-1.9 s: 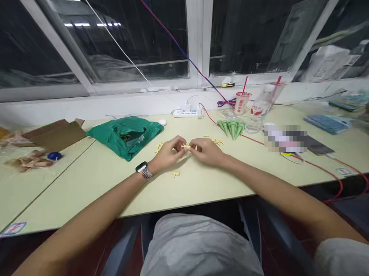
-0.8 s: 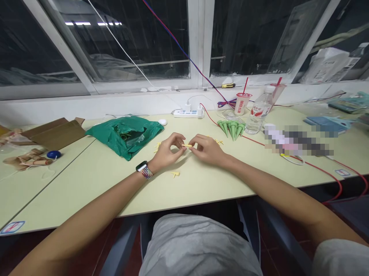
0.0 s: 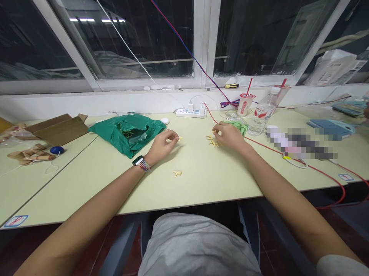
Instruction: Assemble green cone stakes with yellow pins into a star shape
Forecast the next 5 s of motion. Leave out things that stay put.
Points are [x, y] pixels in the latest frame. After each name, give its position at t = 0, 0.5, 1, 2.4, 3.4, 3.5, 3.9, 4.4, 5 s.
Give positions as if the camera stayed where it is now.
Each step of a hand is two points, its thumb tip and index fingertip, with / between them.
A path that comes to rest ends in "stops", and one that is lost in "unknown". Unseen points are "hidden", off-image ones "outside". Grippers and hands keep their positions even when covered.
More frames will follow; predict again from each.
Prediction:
small yellow pin: [180, 138] [173, 144] hidden hidden hidden hidden hidden hidden hidden
small yellow pin: [178, 173] [178, 173] [178, 173] [178, 173] [191, 147] stops
left hand: [179, 138]/[178, 141] [172, 141]/[171, 144] [172, 143]/[174, 142] [173, 138]/[174, 143] [188, 147]/[189, 147] [190, 147]/[189, 148] [190, 146]/[188, 148] [189, 145]/[187, 150] [190, 146]/[189, 147]
right hand: [216, 133]/[213, 133] [221, 138]/[219, 137] [221, 139]/[217, 138] [197, 151]/[196, 153] [192, 148]/[193, 147] [192, 148]/[193, 147] [188, 149]/[191, 148] stops

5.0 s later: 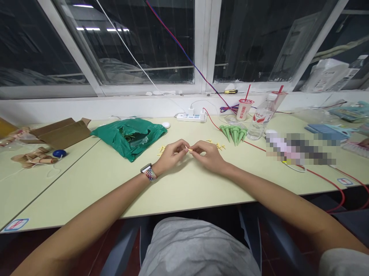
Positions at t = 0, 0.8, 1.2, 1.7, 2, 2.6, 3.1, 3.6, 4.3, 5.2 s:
pile of yellow pins: [162, 150] [162, 150] [162, 150] [162, 150] [162, 150] [162, 150] [162, 150] [162, 150] [170, 149] [173, 152]
small yellow pin: [190, 150] [190, 149] [190, 150] [191, 150] [189, 148] [171, 141] hidden hidden hidden hidden
left hand: [191, 149]/[189, 150] [189, 145]/[185, 157] [187, 144]/[183, 157] [188, 147]/[185, 152] [186, 143]/[180, 156] [168, 140]/[169, 142] [170, 144]/[170, 148] [171, 144]/[172, 146] [179, 150]/[176, 152] [177, 145]/[176, 148]
right hand: [191, 152]/[190, 153] [192, 151]/[191, 153] [191, 151]/[192, 152] [191, 150]/[192, 151] [192, 150]/[192, 151] [219, 138]/[218, 139] [219, 142]/[216, 143] [219, 142]/[216, 143] [206, 146]/[205, 144] [212, 144]/[209, 145]

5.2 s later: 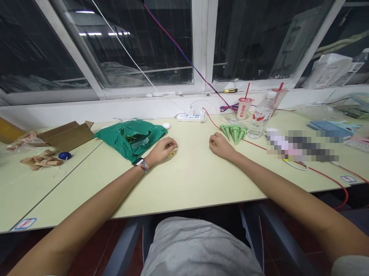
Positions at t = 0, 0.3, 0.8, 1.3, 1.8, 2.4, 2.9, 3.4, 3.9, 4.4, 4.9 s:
green cone stake: [224, 130] [224, 130] [224, 130] [224, 130] [224, 130] [221, 129] [198, 127] [179, 133] [166, 129] stops
pile of yellow pins: [172, 153] [169, 149] [167, 154] [157, 162] stops
left hand: [176, 145]/[176, 148] [178, 148]/[177, 144] [178, 153]/[182, 148] [171, 162]/[176, 154] [168, 154]/[173, 148] [170, 128]/[172, 133] [186, 130]/[187, 124] [180, 132]/[179, 125] [166, 127]/[165, 120] [167, 129]/[165, 123] [168, 130]/[165, 125]
right hand: [211, 143]/[209, 145] [209, 143]/[206, 143] [212, 145]/[207, 147] [219, 153]/[212, 151] [231, 129]/[228, 126] [225, 127]/[226, 127] [198, 122]/[199, 123] [186, 133]/[187, 129] [172, 168]/[165, 160] [174, 163]/[170, 161] [180, 159]/[179, 161]

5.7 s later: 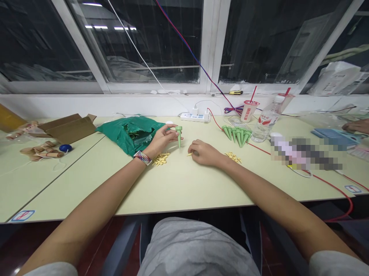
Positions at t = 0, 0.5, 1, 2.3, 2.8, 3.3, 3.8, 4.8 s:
green cone stake: [179, 134] [183, 139] [186, 140] [187, 142] [187, 142] [186, 139] [185, 139] [188, 144]
small yellow pin: [189, 154] [190, 140] [193, 137] [190, 139] [191, 139] [191, 138] [190, 136] [193, 140]
left hand: [180, 133]/[177, 127] [184, 138]/[183, 127] [186, 140]/[186, 134] [187, 143]/[186, 139] [189, 143]/[186, 137] [188, 139]/[186, 133] [189, 138]/[185, 134] [194, 143]/[190, 137]
right hand: [195, 154]/[190, 155] [193, 141]/[190, 139] [192, 139]/[192, 136] [191, 140]/[192, 140] [190, 140]/[194, 140] [191, 135]/[194, 136] [226, 155]/[231, 154] [208, 145]/[208, 145]

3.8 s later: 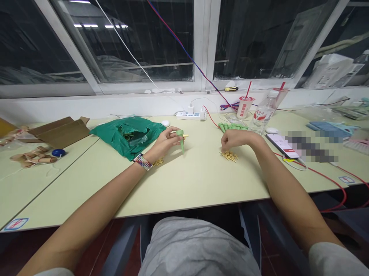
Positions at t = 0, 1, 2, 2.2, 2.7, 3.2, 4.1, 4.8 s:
green cone stake: [181, 139] [184, 143] [187, 145] [187, 145] [187, 146] stops
small yellow pin: hidden [202, 142] [194, 141] stops
left hand: [184, 138]/[181, 133] [190, 142]/[186, 137] [195, 143]/[188, 138] [194, 143]/[187, 138] [194, 144]/[189, 139] [195, 147]/[189, 138] [197, 147]/[190, 139] [197, 146]/[191, 140]
right hand: [223, 153]/[228, 151] [204, 144]/[205, 143] [194, 141]/[195, 142] [196, 138]/[198, 146] [194, 143]/[198, 146] [194, 137]/[199, 152] [195, 136]/[200, 148] [193, 136]/[198, 148]

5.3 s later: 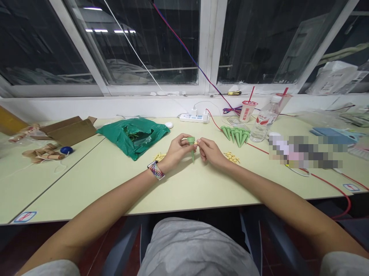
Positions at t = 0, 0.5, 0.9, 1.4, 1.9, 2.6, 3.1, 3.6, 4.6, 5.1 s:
green cone stake: [192, 146] [193, 147] [193, 147] [193, 148] [190, 146] [192, 137] stops
green cone stake: [225, 132] [225, 132] [225, 132] [225, 132] [225, 132] [225, 132] [225, 132] [223, 129] [164, 129] [159, 129]
small yellow pin: [196, 143] [197, 143] [198, 143] [198, 145] [196, 144] hidden hidden [197, 135] stops
left hand: [200, 147]/[193, 140] [198, 146]/[197, 140] [196, 145]/[196, 140] [197, 147]/[195, 142] [194, 143]/[190, 138] [189, 141]/[187, 136] [189, 142]/[188, 140] [185, 143]/[187, 140] [170, 122]/[171, 125] [162, 121]/[161, 123]
right hand: [196, 139]/[201, 150] [195, 143]/[199, 142] [194, 146]/[199, 145] [193, 146]/[199, 146] [194, 147]/[202, 141] [194, 143]/[194, 141] [193, 141]/[193, 140] [228, 134]/[226, 130] [173, 145]/[172, 143] [178, 155]/[175, 157]

